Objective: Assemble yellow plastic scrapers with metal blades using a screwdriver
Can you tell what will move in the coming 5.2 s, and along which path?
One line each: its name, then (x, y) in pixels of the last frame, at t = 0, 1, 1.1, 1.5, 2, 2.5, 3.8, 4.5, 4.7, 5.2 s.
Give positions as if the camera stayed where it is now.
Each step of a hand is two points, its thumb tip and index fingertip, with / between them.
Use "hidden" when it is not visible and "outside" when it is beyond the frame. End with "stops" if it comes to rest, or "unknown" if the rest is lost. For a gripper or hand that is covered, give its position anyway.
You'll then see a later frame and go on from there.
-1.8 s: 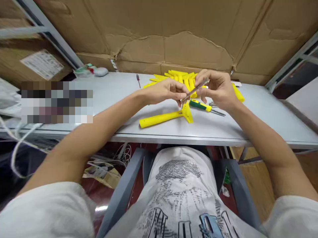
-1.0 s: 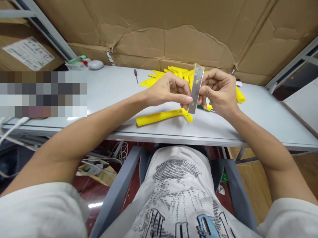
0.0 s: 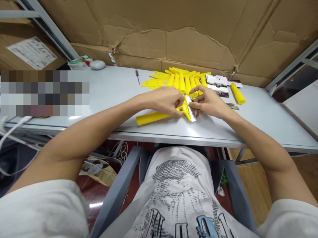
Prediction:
yellow plastic scraper handle: (164, 115) (170, 107) (169, 105) (166, 99) (169, 114) stops
metal scraper blade: (191, 108) (199, 97) (198, 95) (192, 87) (193, 112) stops
green and yellow screwdriver: (209, 109) (209, 109) (209, 109) (205, 107) (215, 91) (216, 88) (218, 100) stops
yellow plastic clamp plate: hidden hidden hidden hidden hidden hidden (157, 83) (158, 84) (157, 85) (165, 65)
left hand: (178, 114)/(173, 109) (182, 102)/(191, 103) (182, 100)/(190, 101) (179, 94)/(189, 92) (178, 112)/(189, 116) (181, 112)/(188, 116) (157, 90)/(156, 87) (160, 91)/(161, 86) (159, 92)/(160, 85) (166, 67)/(165, 68)
right hand: (187, 107)/(190, 97) (185, 90)/(198, 94) (190, 82)/(200, 94) (200, 109)/(198, 105) (209, 89)/(206, 86) (211, 88)/(206, 82) (210, 89)/(209, 90) (207, 86)/(210, 90) (206, 84)/(209, 88) (201, 75)/(203, 83)

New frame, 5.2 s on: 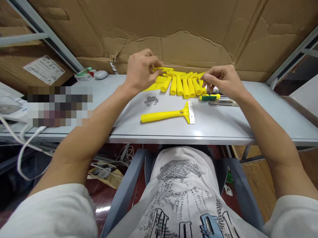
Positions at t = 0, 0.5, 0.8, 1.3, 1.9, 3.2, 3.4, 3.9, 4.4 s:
yellow plastic scraper handle: (167, 115) (167, 115) (167, 115) (167, 114) (165, 108) (166, 104) (168, 104) (169, 100) (157, 84)
metal scraper blade: (192, 112) (192, 112) (192, 112) (189, 108) (183, 89) (189, 88) (191, 89) (192, 87) (176, 70)
yellow plastic clamp plate: (162, 69) (192, 92) (198, 80) (198, 80) (188, 92) (185, 91) (187, 91) (187, 87) (172, 70)
left hand: (163, 71)/(162, 71) (185, 91)/(192, 90) (187, 101)/(185, 87) (191, 108)/(187, 98) (182, 94)/(183, 91) (194, 91)/(187, 88) (197, 91)/(186, 94) (198, 85)/(186, 94) (182, 67)/(173, 76)
right hand: (196, 75)/(200, 83) (187, 100)/(194, 94) (191, 84)/(202, 82) (194, 86)/(204, 82) (182, 101)/(192, 97) (178, 95)/(191, 95) (179, 93)/(193, 94) (182, 82)/(193, 88) (182, 84)/(189, 90)

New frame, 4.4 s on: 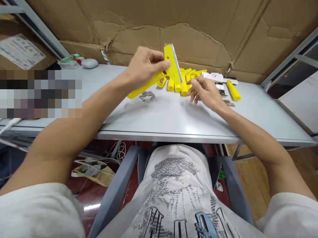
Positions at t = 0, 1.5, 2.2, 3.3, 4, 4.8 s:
yellow plastic scraper handle: (154, 79) (168, 95) (169, 97) (149, 75) (151, 78) (152, 79)
metal scraper blade: (177, 63) (194, 83) (195, 86) (169, 57) (171, 63) (171, 63)
yellow plastic clamp plate: (171, 64) (188, 83) (189, 86) (166, 59) (169, 64) (169, 65)
left hand: (182, 61)/(172, 71) (197, 85)/(187, 92) (196, 89)/(187, 78) (176, 59)/(163, 57) (175, 64)/(166, 63) (175, 66)/(166, 63)
right hand: (182, 80)/(188, 87) (184, 67)/(190, 77) (182, 70)/(192, 83) (157, 96)/(154, 101) (171, 103)/(170, 106) (163, 99)/(158, 103)

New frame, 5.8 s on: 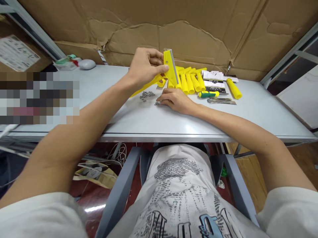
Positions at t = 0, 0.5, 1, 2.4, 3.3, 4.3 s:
yellow plastic scraper handle: (155, 80) (155, 80) (154, 79) (162, 89) (158, 81) (168, 90)
metal scraper blade: (174, 67) (174, 67) (173, 67) (186, 75) (178, 68) (194, 81)
yellow plastic clamp plate: (170, 67) (170, 68) (169, 68) (181, 76) (173, 68) (188, 81)
small metal screw: (158, 103) (161, 105) (166, 106) (189, 79) (170, 105) (186, 80)
small metal screw: hidden (160, 107) (186, 106) stops
left hand: (177, 69)/(166, 65) (177, 68)/(166, 65) (176, 69)/(166, 66) (191, 80)/(179, 72) (177, 67)/(170, 69) (200, 86)/(184, 82)
right hand: (160, 100)/(155, 103) (164, 101)/(159, 105) (168, 105)/(166, 109) (188, 82)/(190, 80) (171, 103)/(169, 108) (180, 72)/(185, 81)

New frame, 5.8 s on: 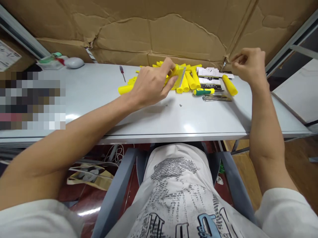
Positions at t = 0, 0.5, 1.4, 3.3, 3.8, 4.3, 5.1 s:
yellow plastic scraper handle: (149, 85) (149, 84) (150, 84) (163, 95) (163, 95) (161, 95) (161, 95)
metal scraper blade: (182, 77) (184, 84) (187, 93) (193, 102) (194, 102) (193, 103) (191, 104)
green and yellow screwdriver: (209, 92) (209, 91) (217, 50) (186, 78) (190, 81) (195, 84) (201, 79)
yellow plastic clamp plate: (177, 78) (180, 85) (183, 93) (189, 101) (190, 102) (189, 102) (188, 103)
small metal screw: hidden hidden (184, 92) (189, 99) (190, 99) (188, 102) (187, 102)
left hand: (173, 78)/(173, 75) (172, 88)/(174, 84) (179, 95)/(174, 93) (185, 101)/(183, 102) (186, 100)/(185, 101) (186, 104)/(179, 103) (183, 104)/(180, 103)

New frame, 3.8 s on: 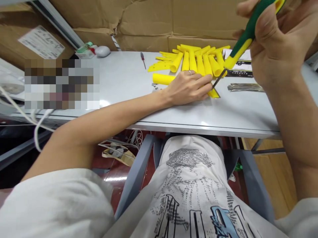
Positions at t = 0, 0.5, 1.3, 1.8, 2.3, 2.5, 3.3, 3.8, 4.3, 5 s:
yellow plastic scraper handle: (183, 83) (181, 83) (181, 83) (181, 82) (171, 67) (165, 61) (165, 62) (165, 62) (168, 66) (183, 90)
metal scraper blade: (217, 92) (215, 93) (214, 94) (214, 94) (208, 59) (195, 40) (197, 41) (198, 39) (201, 54) (211, 97)
green and yellow screwdriver: (235, 51) (244, 52) (251, 44) (241, 45) (227, 83) (224, 89) (226, 89) (212, 88) (230, 85) (249, 51)
yellow plastic clamp plate: (212, 91) (211, 92) (209, 93) (210, 93) (203, 60) (190, 45) (192, 45) (192, 44) (195, 57) (206, 97)
left hand: (209, 89)/(206, 91) (207, 93)/(200, 93) (205, 93)/(200, 93) (204, 92)/(200, 92) (197, 67)/(195, 65) (192, 52)/(188, 47) (193, 49)/(189, 48) (192, 49)/(189, 46) (198, 61)/(190, 62) (201, 97)/(204, 98)

